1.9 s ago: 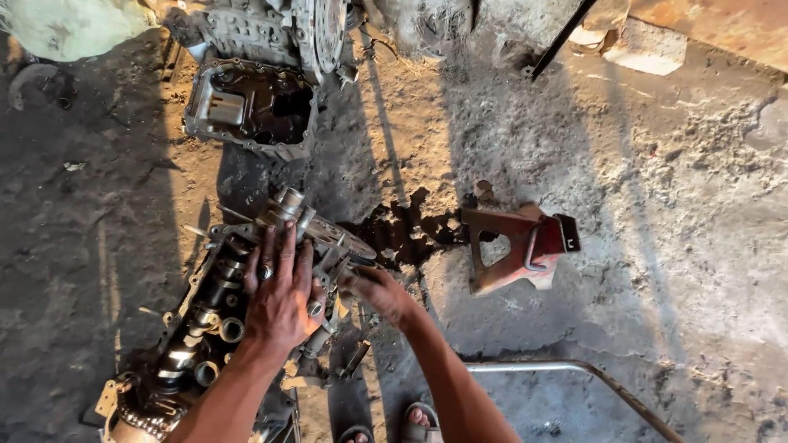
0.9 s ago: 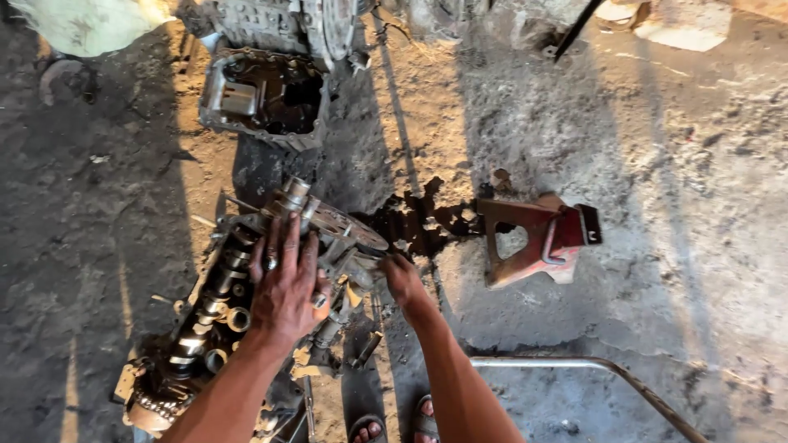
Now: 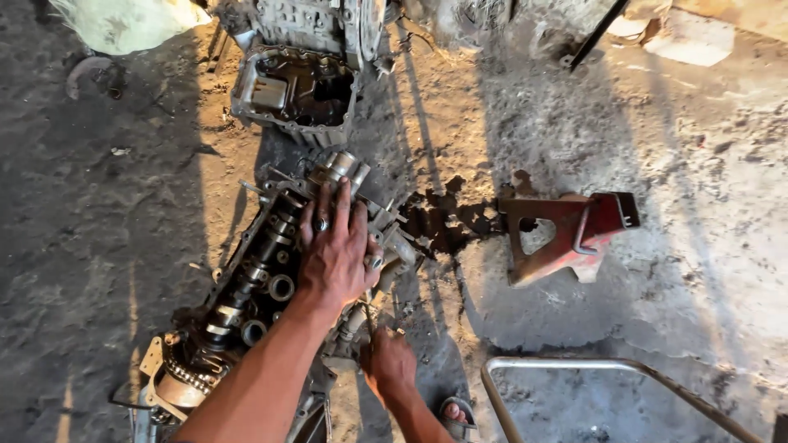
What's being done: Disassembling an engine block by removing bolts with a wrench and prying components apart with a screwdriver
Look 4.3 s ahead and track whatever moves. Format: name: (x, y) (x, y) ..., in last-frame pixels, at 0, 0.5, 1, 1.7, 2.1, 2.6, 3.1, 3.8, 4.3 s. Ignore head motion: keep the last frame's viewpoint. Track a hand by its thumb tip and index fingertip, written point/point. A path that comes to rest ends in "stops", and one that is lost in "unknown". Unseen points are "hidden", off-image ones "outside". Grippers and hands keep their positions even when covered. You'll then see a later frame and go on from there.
small silver combination wrench: (368, 317) hidden hidden (392, 363) (347, 415) (363, 411) (379, 407) (395, 312) (398, 312)
short steel socket: (374, 262) (375, 261) (376, 257) (383, 269) (391, 333) (368, 433) outside (402, 313) (395, 308)
left hand: (378, 270)/(359, 200) (370, 243)/(360, 211) (379, 239)/(369, 202) (382, 253)/(371, 229) (396, 335)/(389, 356) (382, 424)/(379, 419) (354, 439)/(373, 434) (405, 323)/(398, 325) (404, 315)/(396, 310)
right hand: (366, 344)/(377, 347) (407, 271)/(404, 245) (391, 222)/(396, 244) (404, 350)/(403, 343) (344, 425)/(340, 417) (337, 420)/(339, 418) (383, 404)/(374, 404) (387, 306)/(384, 300) (383, 323)/(378, 315)

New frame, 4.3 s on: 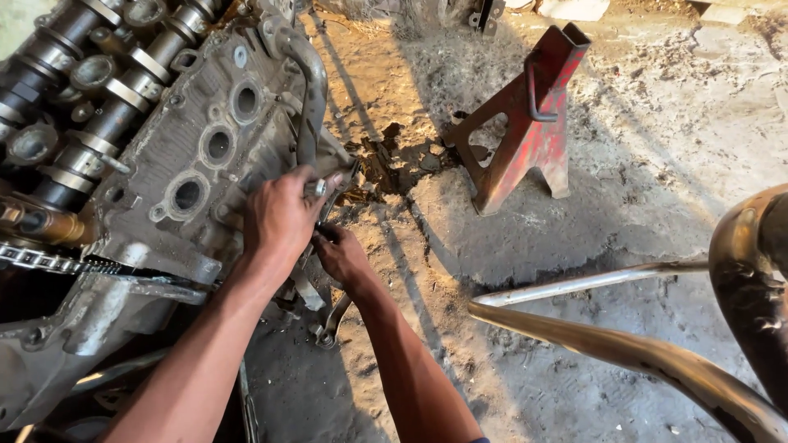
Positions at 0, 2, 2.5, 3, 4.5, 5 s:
small silver combination wrench: (325, 212) (289, 214) hidden hidden (332, 159) (342, 140)
left hand: (330, 197)/(318, 196) (316, 230)/(299, 209) (317, 231)/(300, 230) (271, 244)/(281, 260) (323, 164)/(322, 145) (331, 154)/(324, 122)
right hand: (308, 238)/(304, 240) (277, 164)/(283, 197) (226, 177)/(239, 220) (211, 228)/(242, 260) (306, 232)/(306, 231) (304, 232)/(303, 234)

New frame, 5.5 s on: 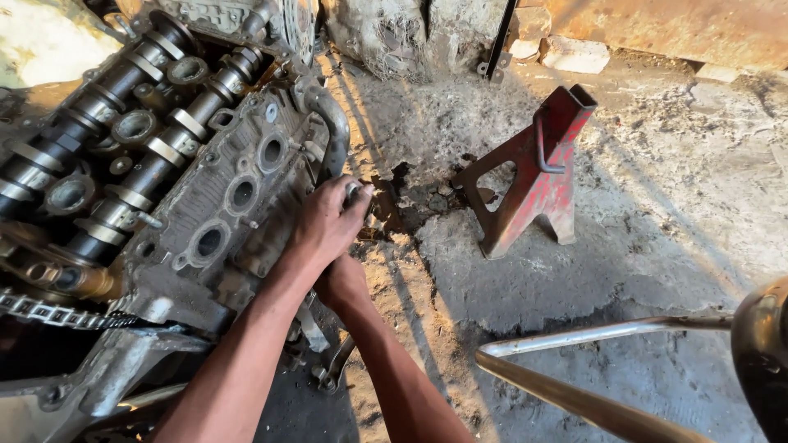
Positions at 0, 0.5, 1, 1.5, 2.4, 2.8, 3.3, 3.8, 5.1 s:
short steel socket: (352, 192) (334, 225) (312, 264) (286, 310) (352, 226) (374, 198) (382, 185) (307, 305) hidden
left hand: (368, 193)/(365, 200) (333, 209)/(338, 217) (320, 217)/(330, 214) (298, 305)/(303, 305) (293, 328)/(307, 297) (369, 209)/(377, 201) (382, 200)/(383, 190) (326, 298)/(316, 303) (307, 365)/(301, 352)
right hand: (326, 277)/(324, 277) (369, 301)/(366, 300) (305, 242)/(307, 244) (318, 274)/(320, 275) (323, 283)/(320, 278) (318, 278)/(321, 273) (317, 252)/(317, 255) (322, 273)/(315, 286) (313, 307)/(315, 274)

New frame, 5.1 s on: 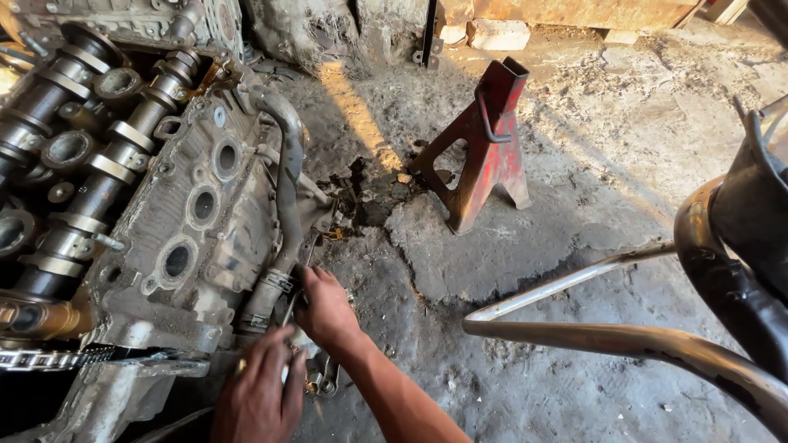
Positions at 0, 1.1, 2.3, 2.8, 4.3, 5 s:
small silver combination wrench: (292, 308) (317, 245) (303, 285) (305, 254) hidden hidden
short steel socket: hidden (306, 252) (289, 307) (293, 274) (308, 221) hidden
left hand: (309, 357)/(300, 346) (326, 250)/(312, 238) (303, 301)/(293, 290) (287, 285)/(288, 245) (325, 219)/(311, 214) (311, 301)/(310, 266)
right hand: (300, 306)/(296, 273) (296, 278)/(297, 261) (293, 288)/(298, 264) (301, 279)/(304, 270) (295, 279)/(304, 275) (310, 271)/(308, 283)

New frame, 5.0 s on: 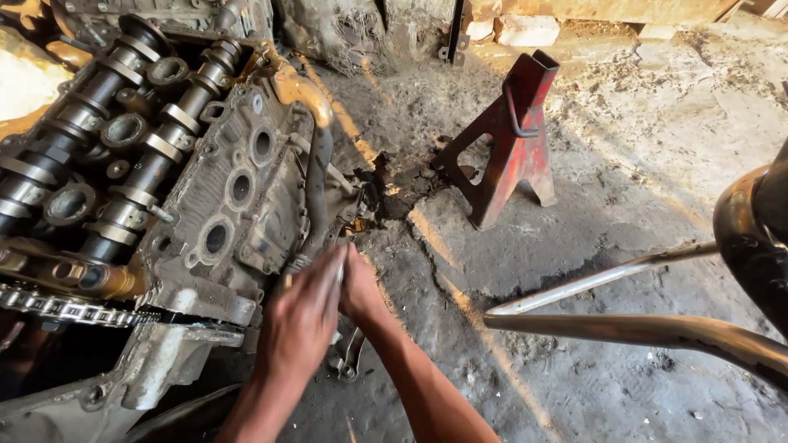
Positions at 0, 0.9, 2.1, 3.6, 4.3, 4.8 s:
small silver combination wrench: hidden hidden hidden (285, 340) (248, 418) outside
left hand: (339, 282)/(340, 247) (382, 179)/(349, 144) (369, 195)/(360, 177) (323, 375)/(317, 342) (264, 421)/(270, 393) outside
right hand: (337, 256)/(334, 269) (326, 231)/(326, 225) (319, 248)/(332, 248) (332, 297)/(322, 272) (347, 341)/(346, 326) outside

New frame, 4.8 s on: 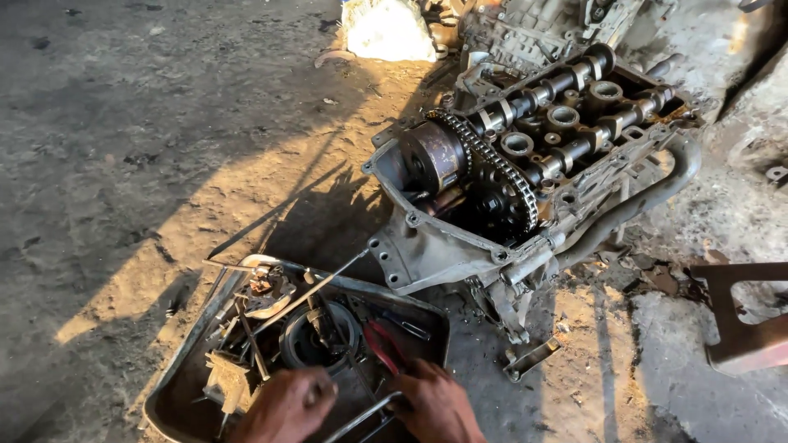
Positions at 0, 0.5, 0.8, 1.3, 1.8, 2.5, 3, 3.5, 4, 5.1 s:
small silver combination wrench: (362, 418) (373, 404) (374, 402) (484, 398) hidden hidden hidden hidden hidden hidden
long T-handle socket wrench: (305, 295) (324, 283) (268, 285) (401, 295) (639, 325) (628, 333) (639, 339) (635, 337) (639, 339) (622, 325)
left hand: (333, 395)/(336, 396) (320, 285)/(328, 285) (276, 264)/(264, 236) (434, 313)/(438, 290) (650, 310)/(647, 310) (626, 316)/(624, 319) (625, 324)/(620, 326) (623, 318)/(617, 322) (627, 325)/(639, 331) (692, 404)/(702, 387)
right hand: (390, 408)/(386, 389) (379, 420)/(380, 393) (387, 390)/(387, 373) (539, 363)/(495, 371) (717, 389)/(697, 394) (691, 383)/(708, 400) (740, 390)/(750, 385) (728, 399)/(732, 394) (737, 399)/(746, 394) (733, 388)/(739, 378)

